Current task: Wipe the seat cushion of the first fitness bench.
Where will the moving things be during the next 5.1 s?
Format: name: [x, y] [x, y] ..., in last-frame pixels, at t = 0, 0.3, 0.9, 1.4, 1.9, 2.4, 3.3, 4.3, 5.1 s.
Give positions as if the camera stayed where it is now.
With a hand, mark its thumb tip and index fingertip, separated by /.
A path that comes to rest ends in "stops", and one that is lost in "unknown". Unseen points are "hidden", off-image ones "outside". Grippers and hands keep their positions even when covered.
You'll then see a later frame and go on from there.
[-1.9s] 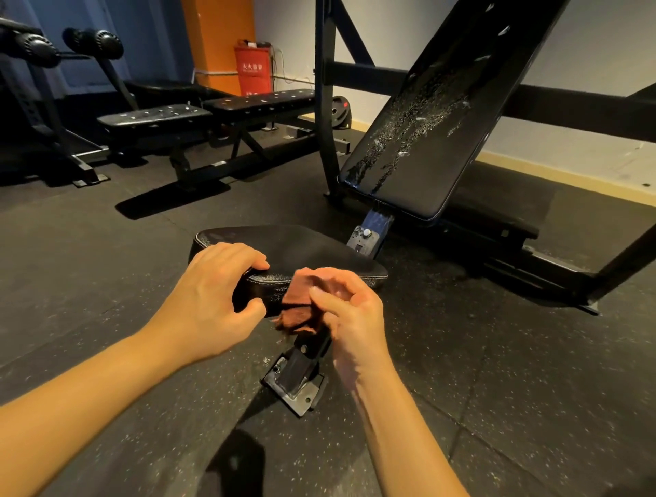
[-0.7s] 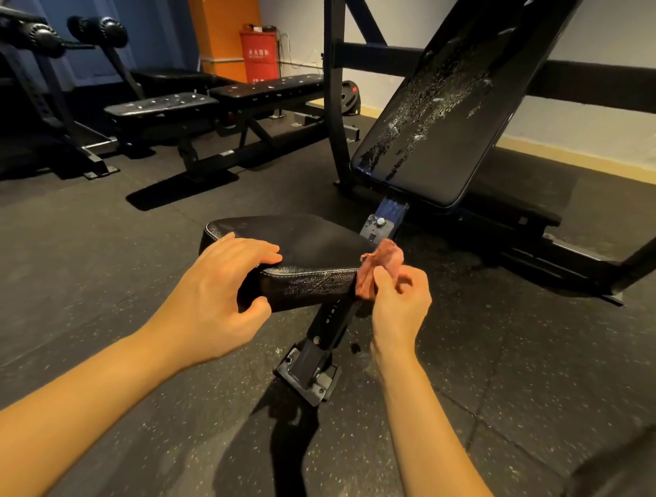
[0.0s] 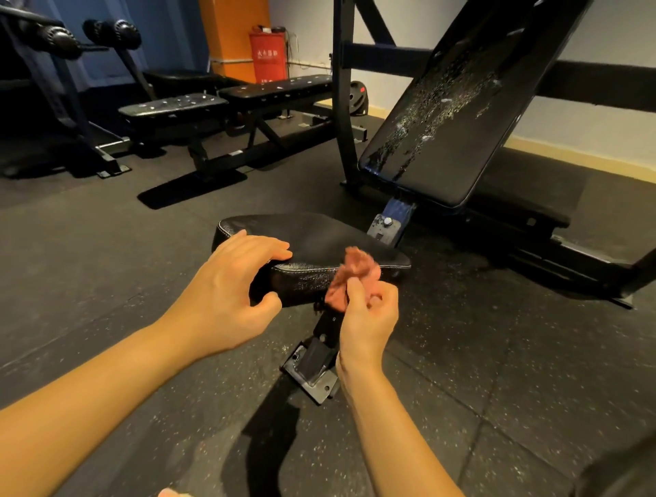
reddish-brown cleaning cloth: [351, 276] [331, 292] [291, 300] [330, 287] [359, 285] [367, 281] [401, 281] [376, 280] [415, 289]
left hand: [274, 293]/[290, 258] [272, 293]/[291, 257] [259, 282]/[294, 249] [261, 280]/[295, 248] [262, 285]/[292, 249] [283, 284]/[295, 252] [285, 285]/[293, 254] [289, 287]/[294, 257] [286, 283]/[293, 259]
right hand: [355, 282]/[360, 292] [336, 296]/[338, 303] [296, 285]/[309, 292] [336, 283]/[337, 283] [366, 286]/[360, 282] [377, 282]/[375, 272] [404, 284]/[402, 271] [384, 280]/[374, 276] [421, 290]/[422, 285]

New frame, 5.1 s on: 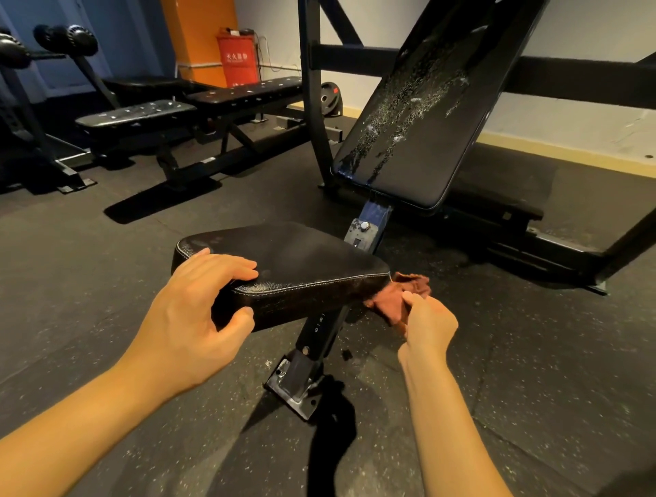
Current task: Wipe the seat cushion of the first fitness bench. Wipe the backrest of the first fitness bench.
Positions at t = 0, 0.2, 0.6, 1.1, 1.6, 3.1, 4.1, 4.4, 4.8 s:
reddish-brown cleaning cloth: [395, 297] [374, 286] [386, 294] [338, 278] [309, 295] [262, 269] [296, 114] [317, 133] [381, 153]
left hand: [250, 308]/[259, 279] [249, 308]/[258, 278] [245, 310]/[259, 273] [235, 310]/[258, 272] [230, 284]/[235, 255] [213, 265]/[229, 257] [288, 102]/[293, 120] [302, 141]/[304, 139] [310, 130]/[315, 124]
right hand: [400, 298]/[401, 293] [378, 280]/[383, 279] [391, 296]/[395, 285] [340, 279]/[339, 266] [315, 294]/[311, 280] [267, 261]/[271, 253] [288, 84]/[308, 105] [331, 119]/[324, 128] [389, 129]/[392, 125]

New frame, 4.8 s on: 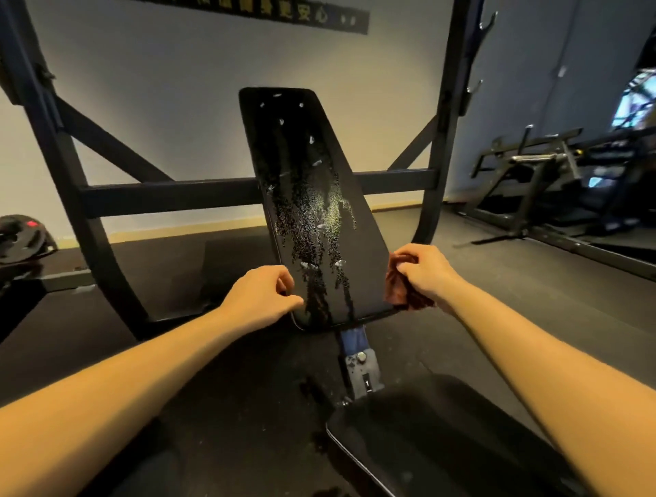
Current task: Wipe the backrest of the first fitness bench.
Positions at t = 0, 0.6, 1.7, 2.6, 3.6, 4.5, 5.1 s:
reddish-brown cleaning cloth: [403, 286] [340, 261] [378, 257] [367, 265] hidden hidden hidden
left hand: [307, 300]/[295, 289] [293, 290]/[285, 242] [288, 286]/[290, 249] [288, 285]/[286, 248] [288, 299]/[287, 250] stops
right hand: [401, 264]/[390, 259] [347, 254]/[348, 252] [377, 254]/[380, 257] [365, 261]/[366, 262] [324, 301]/[323, 296] [342, 264]/[345, 267] [329, 255]/[333, 258]

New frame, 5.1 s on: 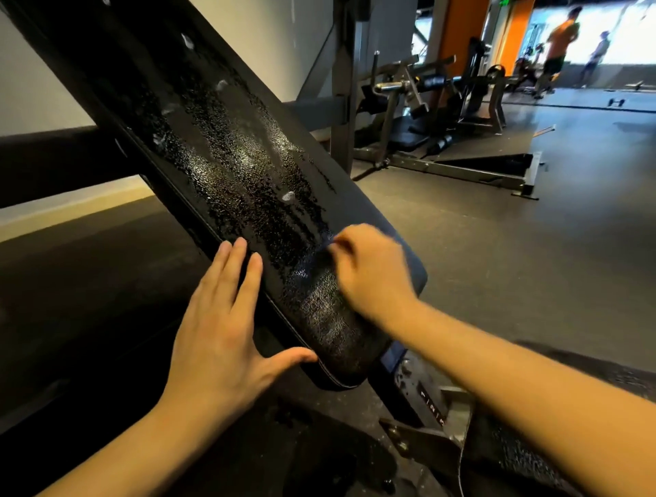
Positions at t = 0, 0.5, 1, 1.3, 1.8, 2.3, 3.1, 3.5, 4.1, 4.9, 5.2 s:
reddish-brown cleaning cloth: hidden hidden hidden [398, 230] hidden hidden hidden hidden [335, 197] hidden hidden
left hand: [314, 349]/[255, 257] [315, 349]/[255, 257] [312, 351]/[256, 257] [312, 348]/[255, 258] [309, 348]/[253, 258] [307, 348]/[251, 258] [310, 348]/[253, 261] [312, 352]/[252, 258] [264, 297]/[239, 239] [214, 219]/[194, 176] [215, 227]/[192, 175]
right hand: [333, 244]/[335, 248] [355, 234]/[358, 238] [311, 251]/[315, 247] [392, 223]/[399, 228] [385, 277]/[387, 279] [353, 311]/[348, 304] [326, 232]/[329, 235] [365, 241]/[367, 246] [331, 191]/[332, 195] [319, 180]/[322, 188] [282, 237]/[284, 242]

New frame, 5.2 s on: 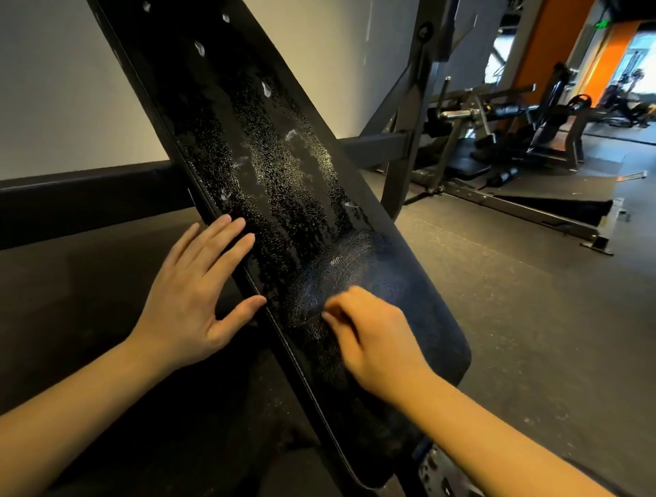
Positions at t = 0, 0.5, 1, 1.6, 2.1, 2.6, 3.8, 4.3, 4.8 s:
reddish-brown cleaning cloth: hidden hidden [330, 191] [356, 214] hidden hidden hidden hidden hidden
left hand: [262, 291]/[250, 233] [267, 291]/[250, 234] [269, 289]/[252, 234] [268, 287]/[251, 236] [292, 309]/[250, 251] [289, 310]/[253, 252] [290, 314]/[257, 254] [259, 268]/[246, 225] [236, 226]/[209, 180]
right hand: [325, 312]/[326, 313] [339, 289]/[341, 292] [320, 187]/[327, 193] [356, 213]/[361, 219] [396, 322]/[394, 318] [426, 367]/[426, 363] [400, 238]/[403, 244] [388, 228]/[391, 231] [347, 231]/[351, 233]

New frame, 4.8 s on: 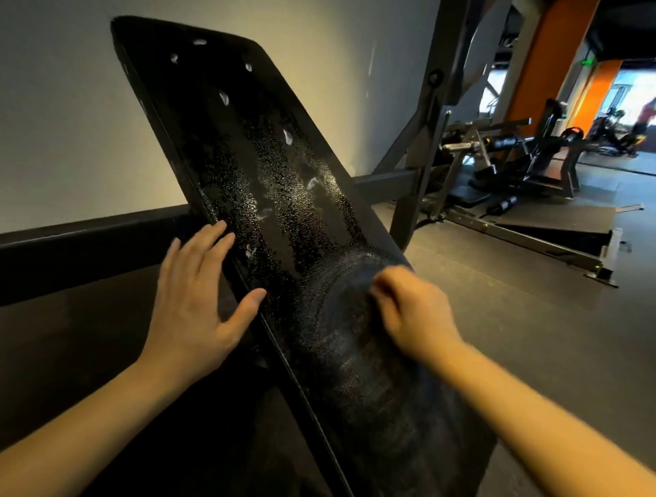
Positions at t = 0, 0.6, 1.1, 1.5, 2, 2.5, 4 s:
reddish-brown cleaning cloth: hidden hidden hidden hidden [302, 195] hidden [229, 174]
left hand: [262, 287]/[233, 235] [262, 287]/[231, 235] [259, 288]/[230, 235] [264, 294]/[231, 236] [268, 296]/[231, 235] [268, 296]/[231, 235] [264, 313]/[220, 223]
right hand: [373, 287]/[376, 288] [382, 253]/[384, 257] [362, 276]/[365, 280] [341, 321]/[343, 326] [295, 189]/[305, 194] [283, 246]/[285, 245] [225, 170]/[229, 162]

